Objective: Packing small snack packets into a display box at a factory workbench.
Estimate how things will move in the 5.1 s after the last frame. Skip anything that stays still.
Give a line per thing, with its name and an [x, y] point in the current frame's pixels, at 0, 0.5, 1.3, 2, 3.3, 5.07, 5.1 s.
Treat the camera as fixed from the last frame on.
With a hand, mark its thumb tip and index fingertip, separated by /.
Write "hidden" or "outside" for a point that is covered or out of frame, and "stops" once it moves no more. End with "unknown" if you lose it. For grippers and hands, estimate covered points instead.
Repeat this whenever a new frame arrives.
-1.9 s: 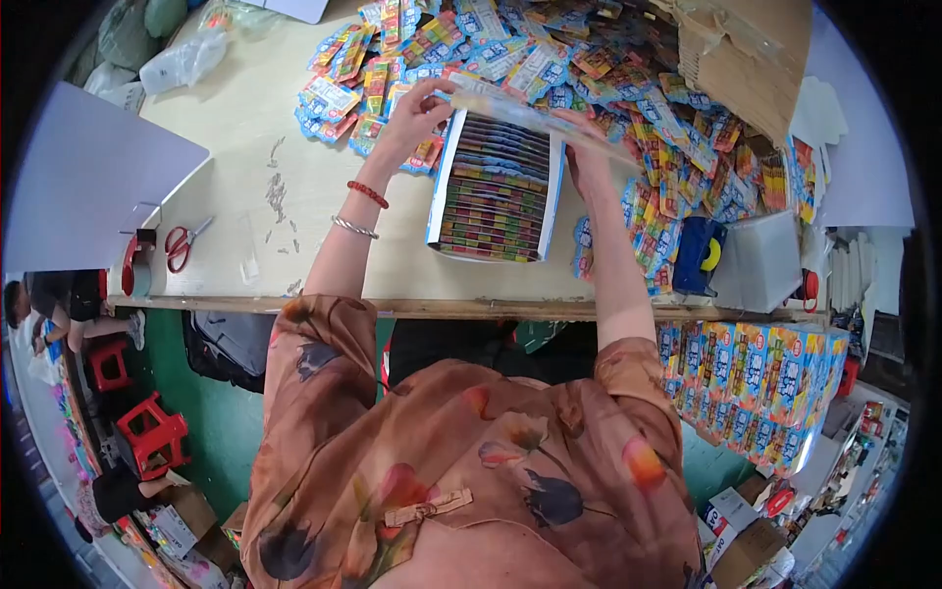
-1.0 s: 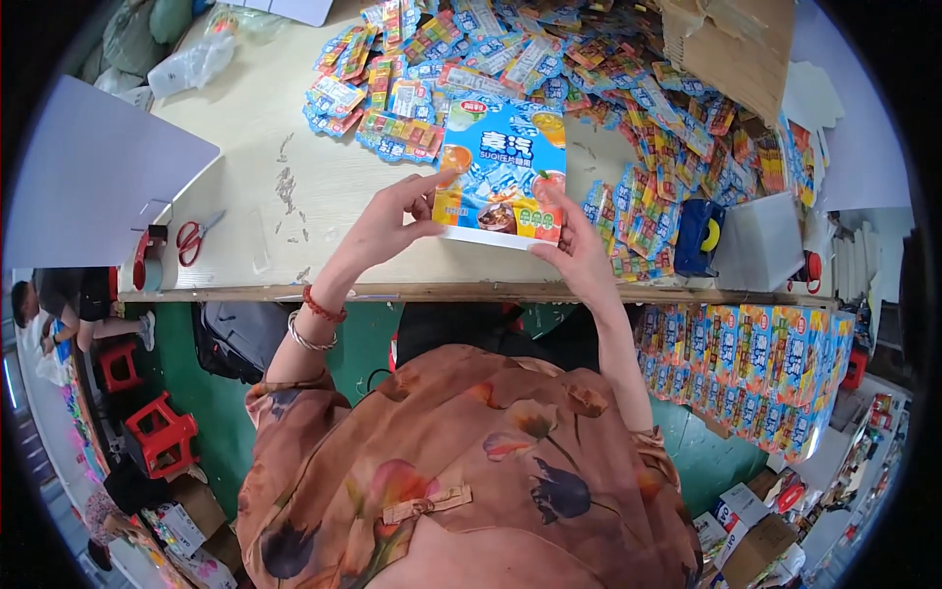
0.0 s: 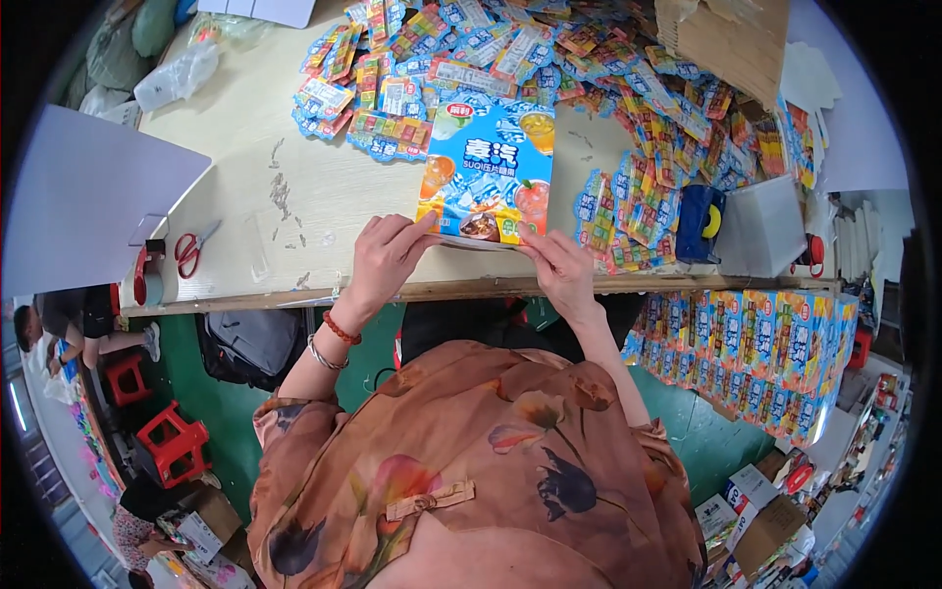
filled blue display box: [487, 169] [488, 167] [624, 168] [606, 184] [555, 168] [629, 405] [626, 405]
left hand: [429, 237]/[435, 212] [440, 243]/[436, 223] [462, 243]/[485, 237] [488, 242]/[505, 230] [511, 248]/[521, 223] [505, 292]/[537, 241] [502, 288]/[535, 241]
right hand: [526, 249]/[522, 225] [523, 258]/[517, 233] [570, 252]/[576, 235] [711, 269]/[706, 271] [515, 251]/[507, 249] [620, 416]/[624, 414] [616, 413]/[621, 413]

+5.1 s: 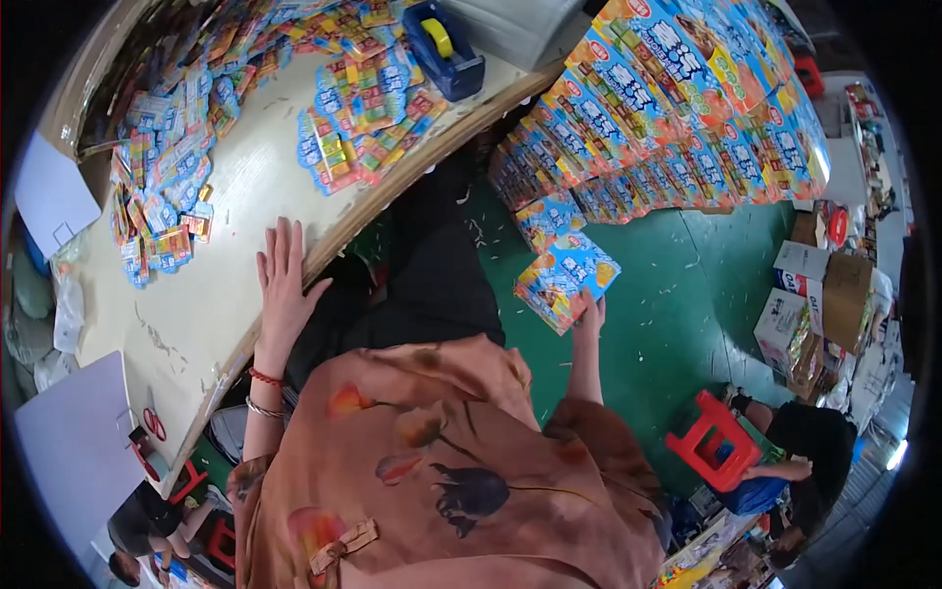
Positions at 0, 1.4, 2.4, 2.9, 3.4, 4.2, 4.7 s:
filled blue display box: [567, 281] [569, 228] [553, 218] [560, 224] stops
left hand: [323, 279]/[297, 223] [319, 275]/[313, 222] [283, 290]/[286, 234] [297, 282]/[298, 233] [290, 367]/[284, 358] [270, 375]/[261, 365] [302, 388]/[289, 375]
right hand: [583, 289]/[594, 284] [528, 231]/[525, 232] [552, 242]/[569, 236] [492, 277]/[486, 273] [533, 315]/[530, 314] [530, 305]/[525, 304] [501, 252]/[504, 253]

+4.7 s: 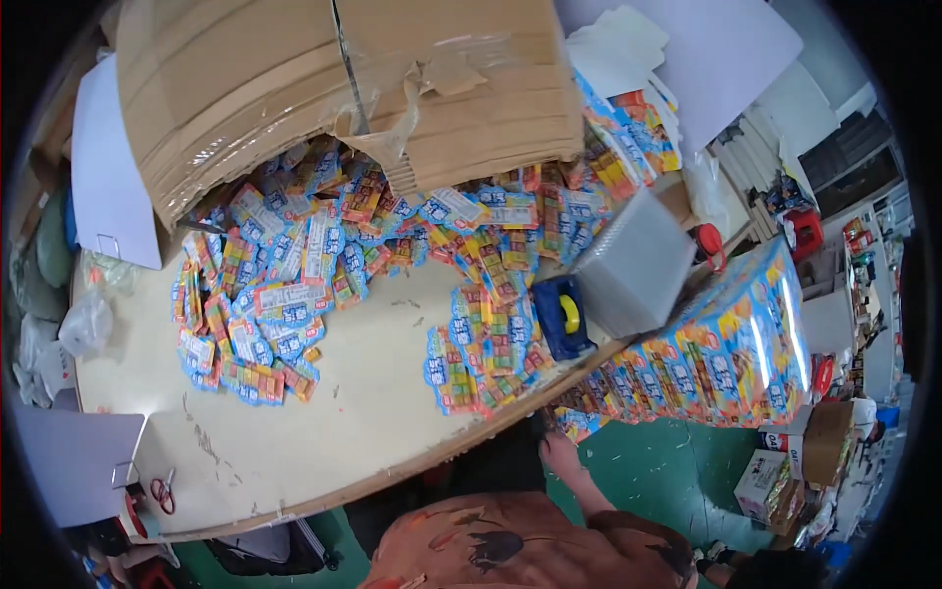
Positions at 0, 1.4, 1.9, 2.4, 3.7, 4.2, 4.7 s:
empty display box with white interior: hidden [364, 370] [350, 389] [362, 396] [346, 388] stops
left hand: [342, 523]/[330, 508] [293, 378]/[269, 335] [309, 385]/[281, 360] [296, 388]/[270, 357] [379, 426]/[359, 421] [376, 438]/[350, 423] [379, 436]/[360, 398]
right hand: [541, 448]/[543, 448] [440, 428]/[384, 440] [373, 389]/[370, 340] [380, 369]/[374, 351] [338, 359]/[332, 356] [348, 369]/[339, 359] [344, 374]/[332, 369]

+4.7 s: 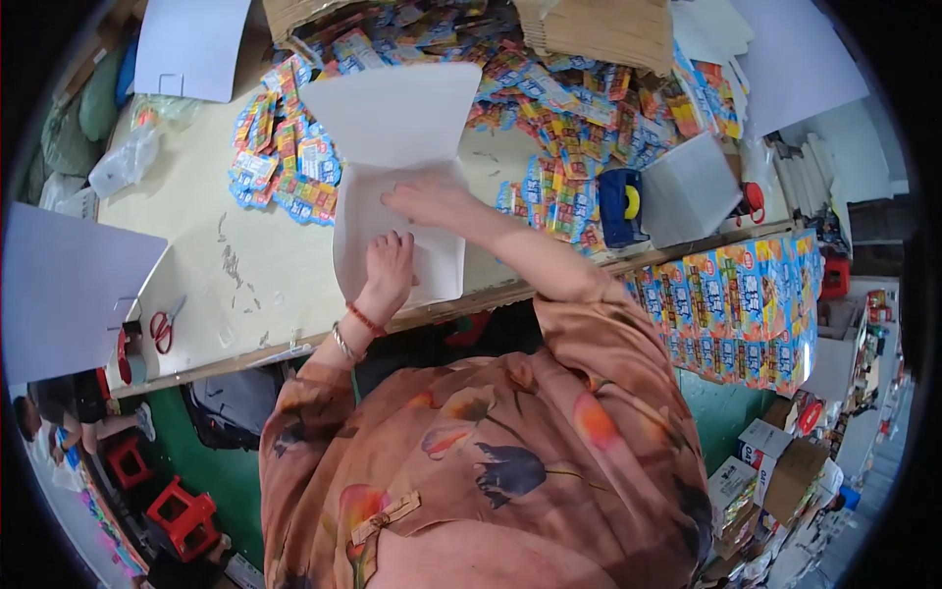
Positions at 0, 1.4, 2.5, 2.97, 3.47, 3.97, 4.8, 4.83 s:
empty display box with white interior: [400, 228] [390, 224] [392, 203] [365, 230] [317, 290] [239, 299] [307, 221] [312, 217]
clear plastic tray: hidden [727, 100] [398, 210] [374, 234] [330, 296] [248, 302] [310, 223] [315, 219]
left hand: [414, 288]/[404, 247] [430, 271]/[403, 199] [394, 240]/[360, 197] [423, 296]/[394, 241] [396, 314]/[359, 263] [308, 329]/[270, 283] [345, 292]/[343, 230] [347, 286]/[347, 223]
right hand: [405, 209]/[393, 203] [756, 140]/[755, 131] [392, 163]/[378, 153] [395, 189]/[374, 163] [366, 242]/[335, 191] [246, 219]/[238, 195] [380, 186]/[363, 155] [382, 184]/[363, 154]

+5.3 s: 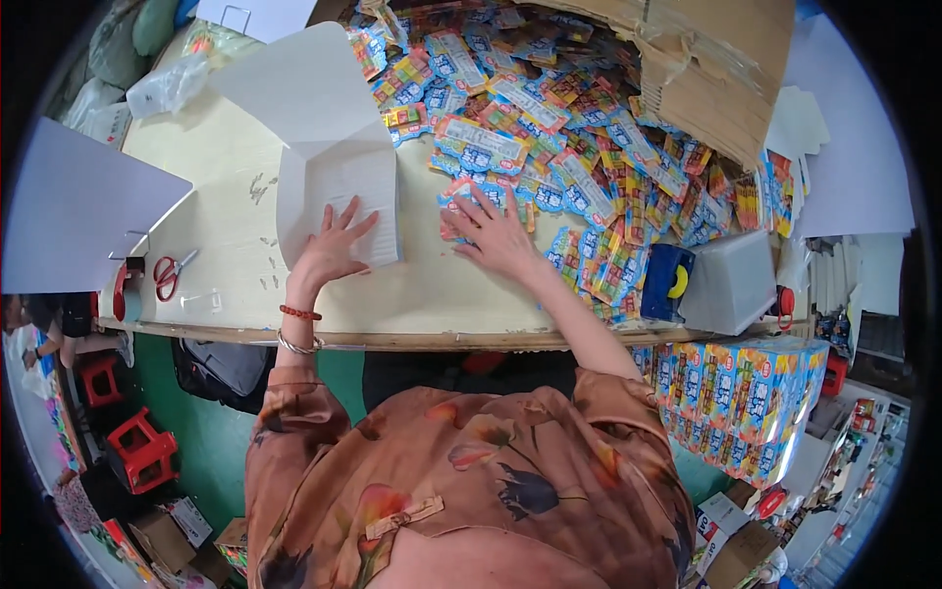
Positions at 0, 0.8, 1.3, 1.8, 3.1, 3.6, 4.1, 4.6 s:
stack of snack packets: [480, 144] [484, 144] [449, 159] [464, 172] [505, 176] [463, 235] [446, 307] [467, 323]
colorful snack packet: hidden hidden hidden hidden hidden [531, 255] [531, 255] [499, 268]
left hand: [364, 274]/[379, 215] [470, 144]/[424, 127] [437, 166]/[427, 158] [433, 176]/[427, 164] [488, 189]/[463, 171] [480, 306]/[477, 287] [426, 319]/[430, 269] [444, 335]/[444, 306]
right hand: [455, 251]/[444, 212] [509, 243]/[516, 190] [521, 200]/[531, 198] [519, 178]/[530, 164] [553, 173]/[554, 150] [470, 255]/[483, 223] [479, 303]/[463, 270] [538, 279]/[542, 270]

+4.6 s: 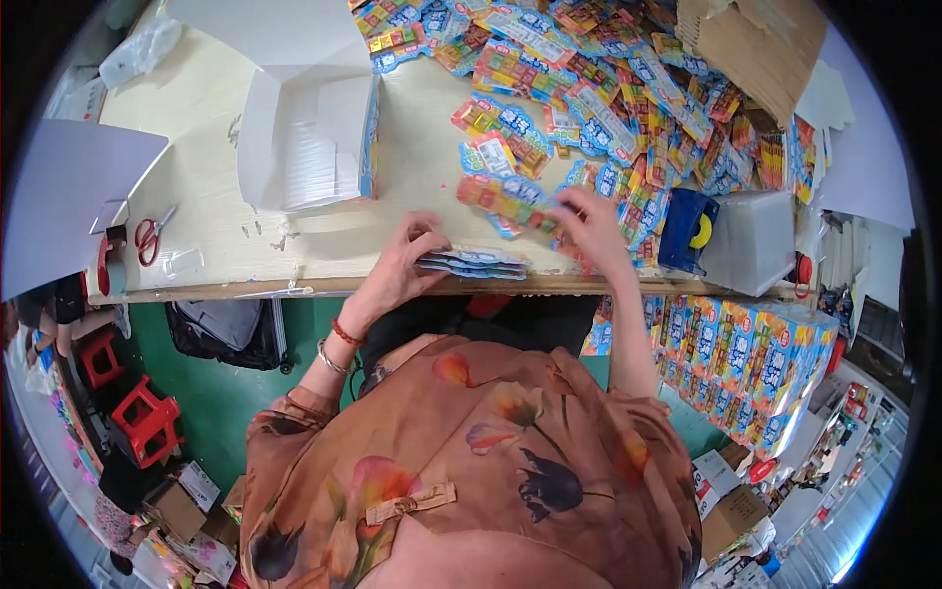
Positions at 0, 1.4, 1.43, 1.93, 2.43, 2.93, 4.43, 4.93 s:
stack of snack packets: [471, 264] [486, 196] [487, 199] [491, 207] [493, 207] [489, 204] [492, 195] [492, 190]
white-backed snack packet: hidden [600, 121] [600, 121] [590, 125] [585, 132] [484, 174] hidden hidden
left hand: [446, 276]/[446, 244] [465, 215]/[453, 146] [467, 207]/[448, 130] [466, 226]/[474, 171] [465, 229]/[465, 171] [466, 226]/[455, 146] [464, 230]/[435, 132] [472, 235]/[422, 126]
right hand: [551, 217]/[556, 208] [499, 171]/[510, 160] [497, 179]/[502, 174] [618, 160]/[611, 132] [601, 150]/[589, 118] [506, 160]/[500, 160] [502, 112]/[510, 84] [600, 174]/[535, 153]

